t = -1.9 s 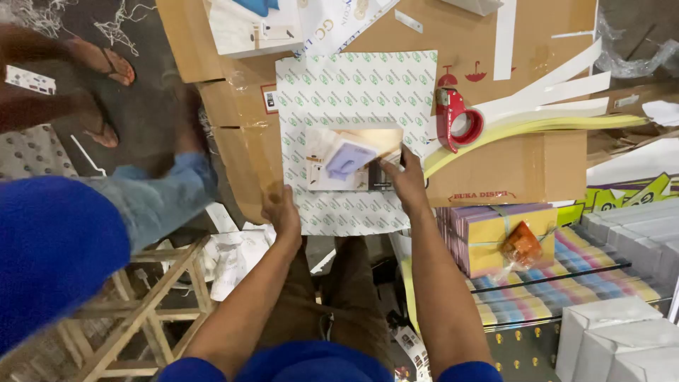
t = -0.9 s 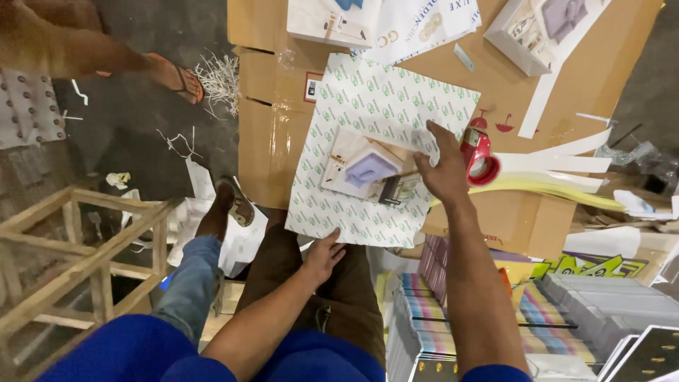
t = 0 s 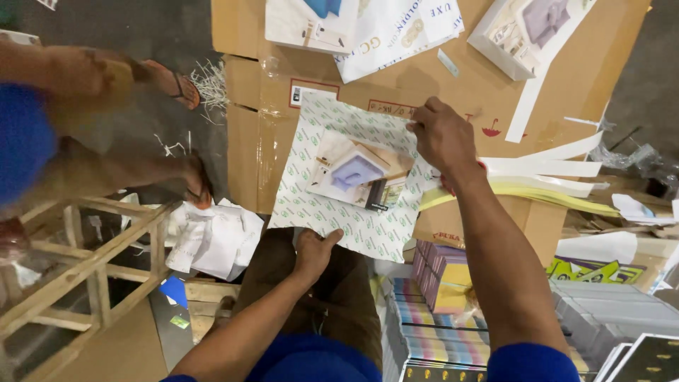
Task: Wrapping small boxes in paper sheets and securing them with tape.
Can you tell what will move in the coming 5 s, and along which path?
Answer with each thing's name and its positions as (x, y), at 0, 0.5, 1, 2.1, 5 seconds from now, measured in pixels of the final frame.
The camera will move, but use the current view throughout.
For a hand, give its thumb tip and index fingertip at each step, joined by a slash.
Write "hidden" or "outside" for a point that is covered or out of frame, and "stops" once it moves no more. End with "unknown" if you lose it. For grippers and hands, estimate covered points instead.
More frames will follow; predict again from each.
white wrapping sheet with green logos: (355, 173) (355, 165) (381, 146) outside outside
box-like stack of lavender bed cards: (359, 173) (358, 164) (373, 152) (374, 144) hidden
left hand: (339, 233)/(338, 231) (319, 205)/(308, 213) (314, 146)/(319, 138) (346, 177)/(340, 149) unknown
right hand: (409, 126)/(414, 124) (426, 165)/(432, 166) (428, 192)/(438, 201) (378, 182)/(410, 171) outside

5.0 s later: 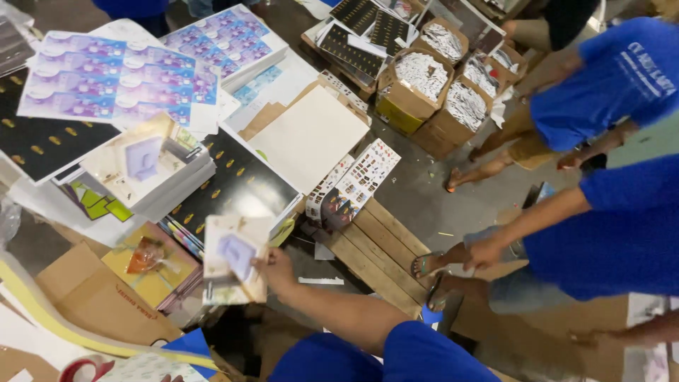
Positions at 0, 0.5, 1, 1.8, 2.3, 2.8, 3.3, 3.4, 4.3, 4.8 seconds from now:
white wrapping sheet with green logos: (143, 370) (143, 370) (143, 370) outside outside outside outside outside outside outside
single lavender bed picture card: (237, 259) (273, 211) (256, 205) hidden hidden hidden hidden hidden hidden hidden
right hand: (253, 261)/(258, 256) (283, 215)/(292, 211) (233, 231)/(237, 209) outside outside outside outside outside outside outside

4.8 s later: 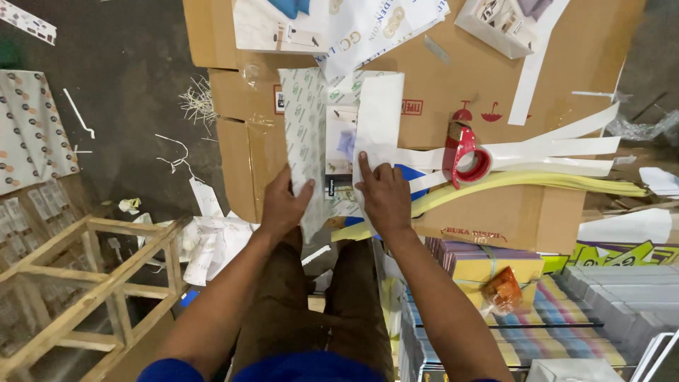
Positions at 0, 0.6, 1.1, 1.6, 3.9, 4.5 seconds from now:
white wrapping sheet with green logos: (339, 146) (349, 124) (373, 150) (357, 138) (371, 157) (374, 140)
left hand: (312, 182)/(304, 166) (362, 177)/(363, 168) unknown
right hand: (357, 186)/(360, 152) (361, 192)/(360, 175) (358, 186)/(358, 177) (364, 196)/(366, 182) (380, 173)/(415, 138) (380, 170)/(397, 137)

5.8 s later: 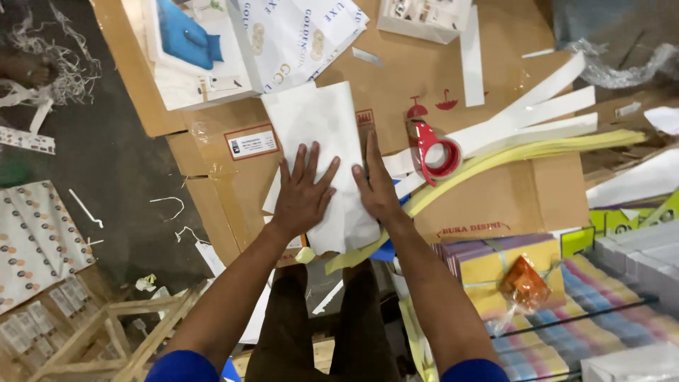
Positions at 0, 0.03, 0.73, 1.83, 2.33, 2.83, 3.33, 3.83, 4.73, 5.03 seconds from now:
white wrapping sheet with green logos: (324, 168) (324, 166) (319, 168) (320, 165) (316, 168) (317, 170) (306, 175) (303, 171) (305, 164) (307, 165)
red tape dispenser: (433, 152) (433, 152) (433, 152) (433, 152) (433, 152) (431, 141) (333, 154) (328, 165) (332, 230) (332, 219)
left hand: (334, 189)/(330, 156) (333, 189)/(324, 155) (311, 172)/(299, 141) (324, 178)/(316, 147) (328, 197)/(322, 147) (325, 202)/(316, 134) (318, 206)/(297, 121) (317, 200)/(297, 116) (333, 210)/(310, 121) (328, 183)/(307, 121)
right hand: (356, 169)/(374, 134) (351, 163)/(368, 128) (338, 168)/(326, 137) (333, 171)/(323, 149) (330, 173)/(333, 137) (419, 166)/(437, 150) (320, 171)/(335, 132) (316, 180)/(332, 149) (331, 243)/(345, 221) (329, 214)/(338, 204)

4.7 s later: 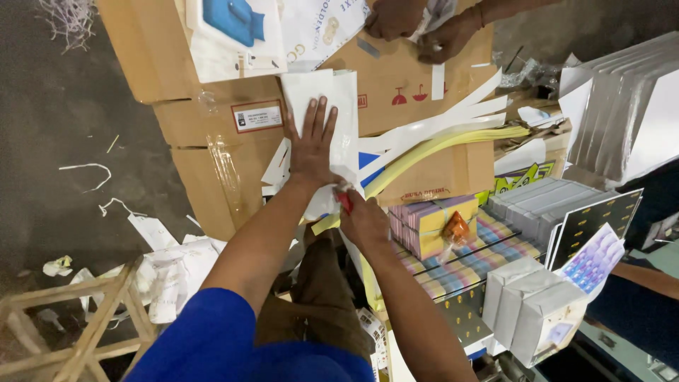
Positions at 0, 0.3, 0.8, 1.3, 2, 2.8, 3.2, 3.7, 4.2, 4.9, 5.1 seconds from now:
red tape dispenser: (344, 198) (343, 189) (367, 178) (412, 84) stops
left hand: (345, 182)/(333, 107) (335, 159)/(333, 106) (345, 178)/(334, 104) (307, 139)/(259, 100) (298, 110)/(277, 80) (309, 115)/(297, 83) (306, 126)/(300, 94) (319, 115)/(320, 101) (321, 116)/(305, 88) (319, 117)/(318, 101) (317, 118)/(313, 103)
right hand: (342, 209)/(351, 191) (339, 186)/(342, 177) (359, 179)/(358, 159) (395, 109)/(433, 90) (342, 116)/(350, 76) (346, 73)/(340, 70) (353, 125)/(358, 100) (351, 124)/(351, 104) (355, 113)/(353, 100) (357, 89)/(350, 84) (338, 87)/(327, 72)

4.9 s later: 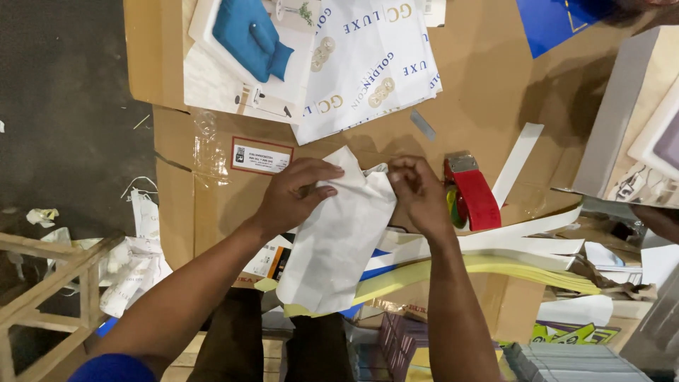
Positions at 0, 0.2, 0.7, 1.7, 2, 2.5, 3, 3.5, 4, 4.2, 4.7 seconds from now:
white wrapping sheet with green logos: (337, 236) (335, 230) (335, 223) (337, 227) (336, 225) (334, 232) (327, 254) (336, 241) (327, 261) (321, 263) (329, 256)
left hand: (334, 195)/(340, 177) (332, 194)/(333, 176) (332, 192)/(333, 173) (345, 172)/(334, 168) (343, 168)/(335, 167) (360, 207)/(353, 188) (358, 212)/(345, 194) (360, 213)/(359, 171) (352, 216)/(347, 197) (353, 212)/(341, 192) (353, 202)/(345, 191)
right hand: (396, 178)/(389, 168) (371, 168)/(364, 147) (351, 138)/(365, 143) (375, 182)/(383, 178) (358, 202)/(371, 182) (358, 199)/(367, 177) (362, 202)/(377, 172) (363, 166)/(368, 159) (360, 180)/(364, 173) (352, 189)/(355, 185) (364, 217)/(374, 175)

